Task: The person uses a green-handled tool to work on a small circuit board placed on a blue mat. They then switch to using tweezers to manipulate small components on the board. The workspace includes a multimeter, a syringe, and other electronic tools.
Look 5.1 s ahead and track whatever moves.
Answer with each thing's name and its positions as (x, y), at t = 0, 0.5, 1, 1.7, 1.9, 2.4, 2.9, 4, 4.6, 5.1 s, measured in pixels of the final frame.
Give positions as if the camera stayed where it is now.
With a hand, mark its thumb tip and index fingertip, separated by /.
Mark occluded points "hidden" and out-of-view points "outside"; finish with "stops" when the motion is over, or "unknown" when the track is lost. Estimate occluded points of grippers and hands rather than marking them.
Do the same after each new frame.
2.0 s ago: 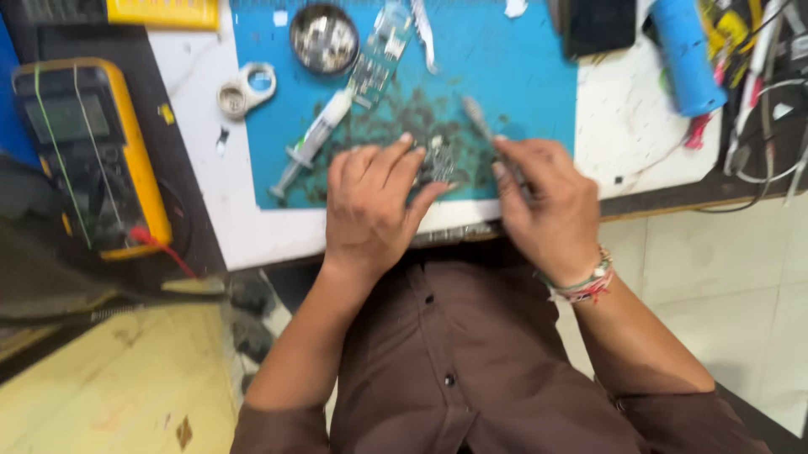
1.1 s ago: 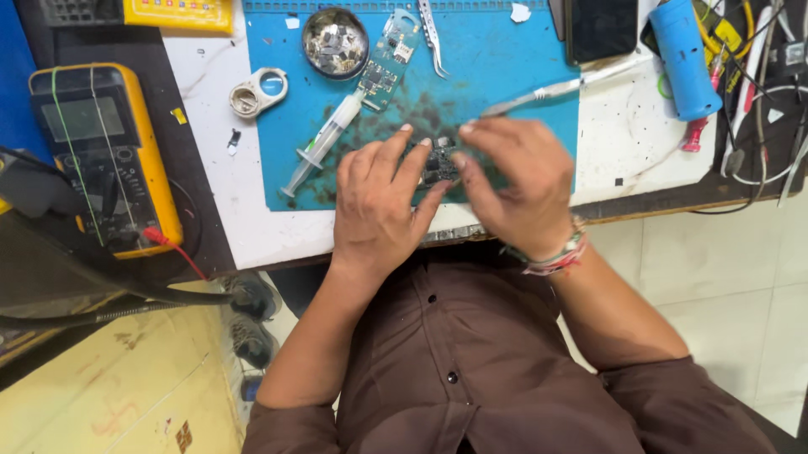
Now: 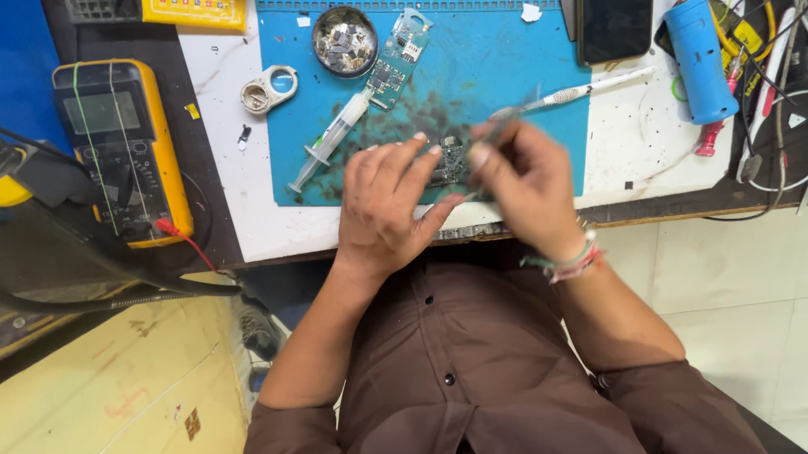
metal tweezers: (502, 124) (540, 145) (509, 174) stops
left hand: (455, 197)/(435, 153) (441, 188)/(431, 169) (443, 191)/(440, 165) stops
right hand: (480, 154)/(479, 136) (517, 143)/(526, 135) (485, 171)/(488, 150) (481, 170)/(481, 158) stops

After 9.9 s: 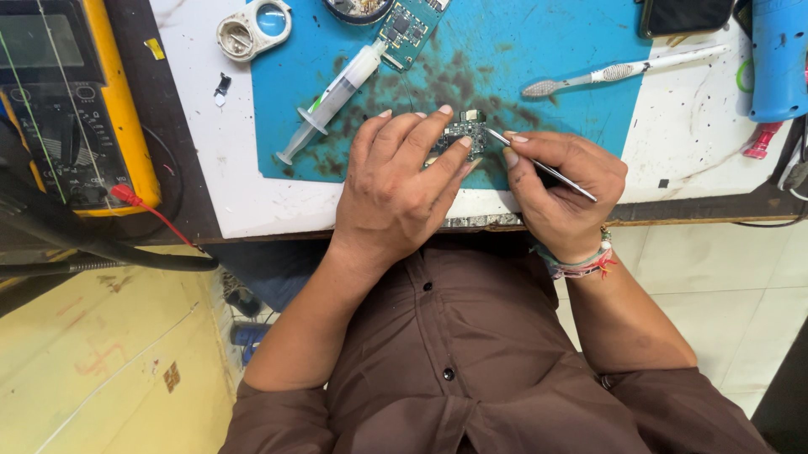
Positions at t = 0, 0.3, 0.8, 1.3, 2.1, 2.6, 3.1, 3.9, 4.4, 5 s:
metal tweezers: (540, 165) (541, 164) (559, 161) (513, 211) (531, 170) (528, 165) (524, 171) stops
left hand: (467, 167)/(466, 138) (467, 168)/(465, 138) (469, 168)/(465, 138) (456, 181)/(460, 152) (473, 182)/(460, 140) (472, 179)/(457, 138) (470, 175)/(458, 139) stops
right hand: (513, 150)/(518, 139) (512, 151)/(518, 139) (528, 144)/(538, 128) (480, 208)/(493, 184) (504, 155)/(513, 142) (499, 156)/(510, 141) (497, 160)/(507, 144) stops

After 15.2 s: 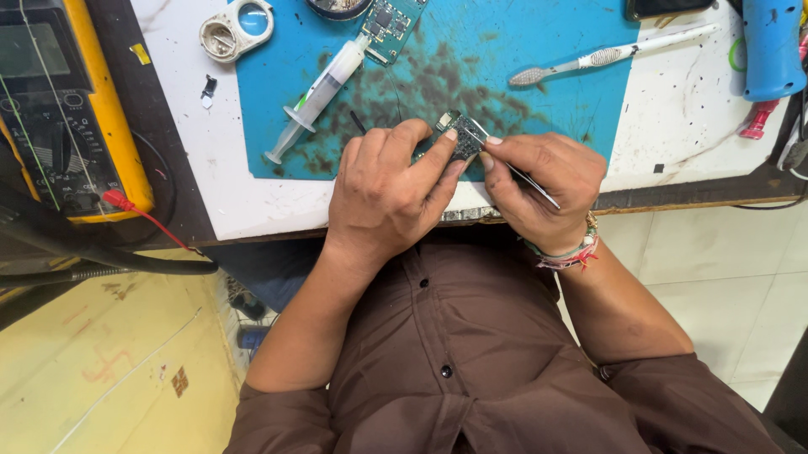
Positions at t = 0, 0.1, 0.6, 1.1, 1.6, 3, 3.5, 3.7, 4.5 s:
small dark green circuit board: (457, 139) (457, 139) (456, 138) (454, 138) (467, 169) (444, 233) stops
metal tweezers: (513, 165) (515, 164) (514, 167) (515, 167) (534, 168) (531, 115) (481, 79) (501, 50) outside
clear plastic syringe: (318, 96) (318, 96) (318, 96) (318, 96) (318, 96) (354, 164) (356, 166) (351, 154) (338, 111)
left hand: (459, 167)/(451, 132) (459, 167)/(451, 133) (459, 167)/(450, 131) (460, 166)/(451, 130) (466, 188)/(450, 132) (381, 177)/(356, 141) (365, 153)/(346, 130) (361, 144)/(343, 117) (354, 107)/(330, 76)
right hand: (490, 152)/(494, 139) (490, 151)/(495, 138) (492, 150)/(498, 139) (493, 152)/(499, 142) (508, 156)/(522, 140) (503, 112)/(503, 94) (451, 78)/(438, 57) (466, 57)/(456, 45) (465, 9)/outside

